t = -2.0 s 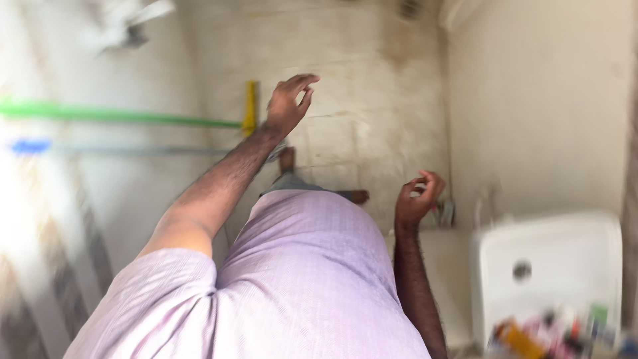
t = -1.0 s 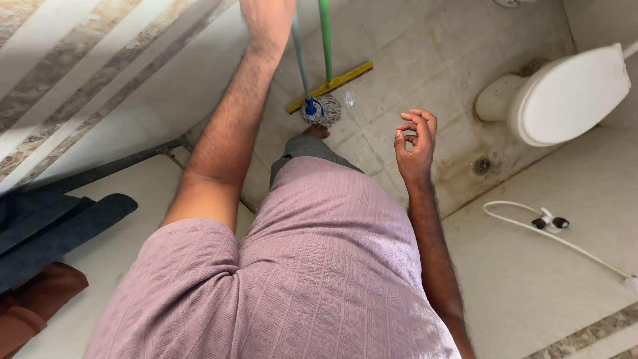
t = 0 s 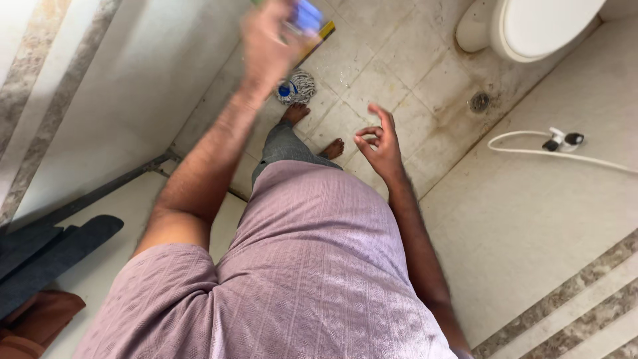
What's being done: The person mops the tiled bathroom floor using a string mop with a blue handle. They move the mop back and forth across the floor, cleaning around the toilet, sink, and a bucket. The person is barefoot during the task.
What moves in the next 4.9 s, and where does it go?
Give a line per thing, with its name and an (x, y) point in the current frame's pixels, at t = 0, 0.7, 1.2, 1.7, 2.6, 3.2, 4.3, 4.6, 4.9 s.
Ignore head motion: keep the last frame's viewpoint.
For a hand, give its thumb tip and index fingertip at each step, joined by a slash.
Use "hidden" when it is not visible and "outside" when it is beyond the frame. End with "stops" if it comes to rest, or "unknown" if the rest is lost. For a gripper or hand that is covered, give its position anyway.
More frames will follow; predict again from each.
string mop with grey and blue handle: (297, 60) (296, 97) (313, 124) (264, 161) (295, 135) (375, 140) (417, 166) (400, 177) (390, 166)
yellow floor squeegee with green handle: (321, 34) hidden hidden hidden (106, 177) stops
right hand: (359, 140)/(373, 110) (321, 99)/(325, 113) (338, 121)/(343, 131) (281, 154)/(290, 158) (344, 125)/(350, 127) (402, 177)/(396, 158) (382, 179)/(387, 192) (366, 210)/(373, 199) (350, 183)/(350, 178)

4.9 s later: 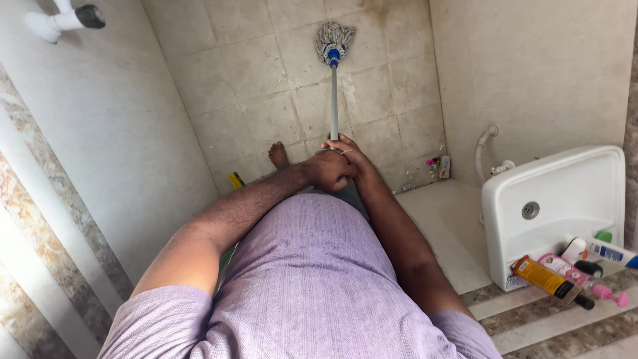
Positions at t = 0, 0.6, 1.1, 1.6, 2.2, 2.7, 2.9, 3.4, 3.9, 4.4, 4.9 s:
string mop with grey and blue handle: (334, 95) (305, 88) (373, 88) (385, 111) (374, 164) (373, 92) (375, 90) (389, 152) (394, 130) (382, 68) (332, 101)
left hand: (342, 180)/(349, 178) (350, 165)/(351, 163) (405, 165)/(409, 165) (363, 173)/(372, 163) (294, 212)/(296, 205) (294, 207)/(294, 199) (305, 212)/(305, 204) (298, 202)/(300, 197) (305, 209)/(306, 202) (324, 206)/(323, 198) (329, 216)/(325, 208)
right hand: (330, 141)/(327, 137) (318, 135)/(317, 120) (372, 126)/(371, 111) (399, 169)/(398, 154) (402, 234)/(405, 215) (397, 144)/(396, 124) (398, 137)/(397, 117) (418, 219)/(420, 202) (417, 189)/(419, 171) (406, 117)/(404, 95) (384, 140)/(372, 120)

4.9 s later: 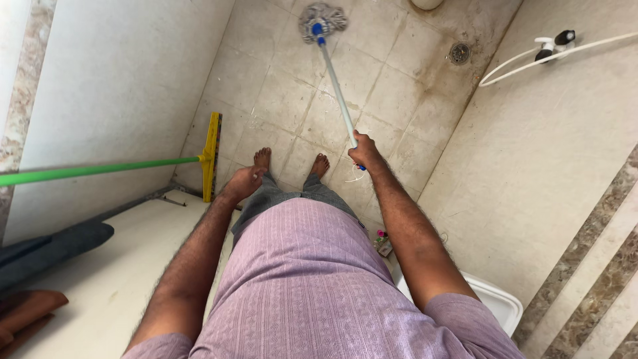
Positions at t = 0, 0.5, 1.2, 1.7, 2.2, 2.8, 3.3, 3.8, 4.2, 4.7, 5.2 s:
string mop with grey and blue handle: (336, 88) (302, 117) (291, 135) (260, 72) (226, 20) (201, 112) (155, 145) (257, 132) (347, 145) (315, 155) (216, 160)
left hand: (261, 178)/(264, 171) (267, 182)/(271, 174) (225, 173)/(230, 168) (199, 169)/(203, 160) (224, 122)/(220, 97) (237, 173)/(235, 141) (217, 162)/(208, 154) (293, 160)/(290, 153) (354, 180)/(353, 176) (338, 189)/(332, 189) (271, 180)/(267, 176)
right hand: (353, 152)/(356, 131) (349, 173)/(344, 152) (332, 222)/(339, 200) (298, 133)/(298, 119) (250, 70)/(251, 63) (255, 171)/(251, 150) (162, 200)/(167, 192) (250, 175)/(263, 180) (326, 178)/(336, 188) (310, 194)/(316, 202) (236, 203)/(242, 206)

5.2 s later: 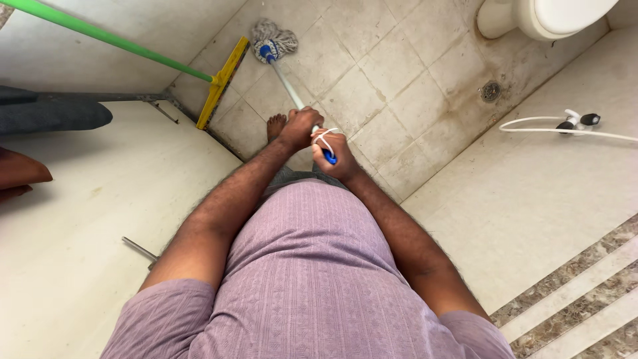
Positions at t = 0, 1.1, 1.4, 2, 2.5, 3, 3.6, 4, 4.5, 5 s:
string mop with grey and blue handle: (292, 92) (396, 143) (365, 110) (351, 104) (414, 172) (384, 146) (310, 95) (376, 123) (381, 129) (284, 75)
left hand: (324, 136)/(321, 131) (381, 187)/(381, 185) (365, 160)/(365, 157) (360, 150)/(358, 148) (393, 201)/(392, 197) (378, 185)/(376, 182) (323, 135)/(321, 131) (378, 165)/(379, 159) (371, 174)/(373, 170) (302, 130)/(306, 122)
right hand: (315, 147)/(320, 152) (386, 198)/(386, 203) (370, 174)/(370, 177) (361, 164)/(368, 169) (394, 196)/(397, 202) (390, 191)/(388, 198) (317, 165)/(323, 164) (377, 187)/(381, 191) (375, 196)/(375, 199) (296, 155)/(298, 153)

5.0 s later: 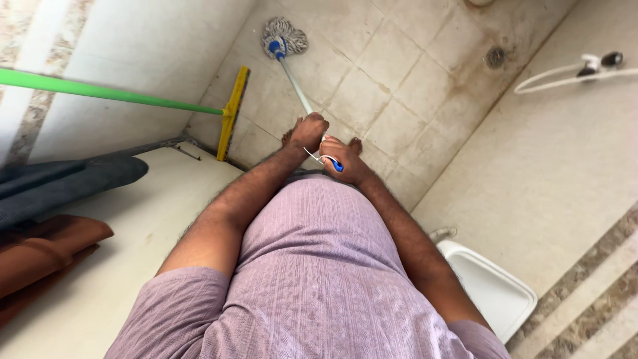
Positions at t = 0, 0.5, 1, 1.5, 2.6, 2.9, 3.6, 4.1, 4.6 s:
string mop with grey and blue handle: (298, 90) (293, 72) outside outside outside outside outside outside outside
left hand: (322, 137)/(324, 128) (327, 119)/(322, 100) (360, 24)/(351, 26) (358, 38)/(362, 22) (329, 1)/outside (356, 3)/outside outside/(365, 2) (381, 5)/(375, 2) (412, 39)/(404, 35)
right hand: (325, 160)/(327, 159) (320, 136)/(317, 133) (356, 26)/(358, 28) (383, 34)/(379, 14) outside outside (487, 86)/(495, 67) outside outside

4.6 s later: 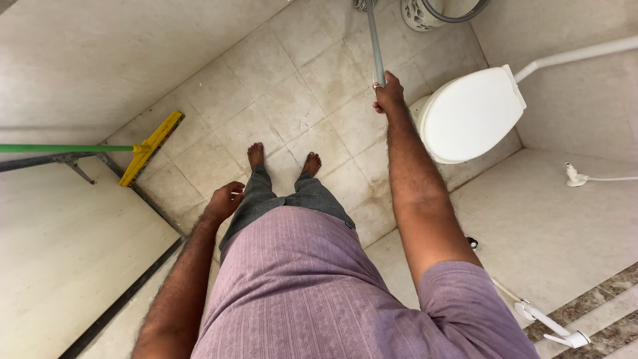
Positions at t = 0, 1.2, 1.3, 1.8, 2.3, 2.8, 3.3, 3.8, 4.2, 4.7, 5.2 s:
string mop with grey and blue handle: (376, 48) (341, 167) (349, 152) (386, 57) (392, 88) (355, 196) (388, 175) (451, 101) (413, 129) (326, 180) (378, 139)
left hand: (243, 194)/(243, 186) (234, 195)/(236, 188) (233, 192)/(234, 184) (269, 187)/(269, 181) (249, 200)/(248, 192) (238, 184)/(240, 177) (261, 187)/(262, 179) (265, 171)/(265, 163) (237, 141)/(240, 134) (226, 118)/(231, 113) (244, 116)/(248, 110)
right hand: (377, 90)/(387, 75) (341, 241)/(347, 226) (352, 226)/(358, 211) (395, 112)/(399, 98) (404, 155)/(407, 143) (343, 273)/(350, 261) (371, 245)/(377, 235) (440, 137)/(440, 131) (387, 188)/(394, 176) (279, 250)/(293, 239) (342, 195)/(353, 187)

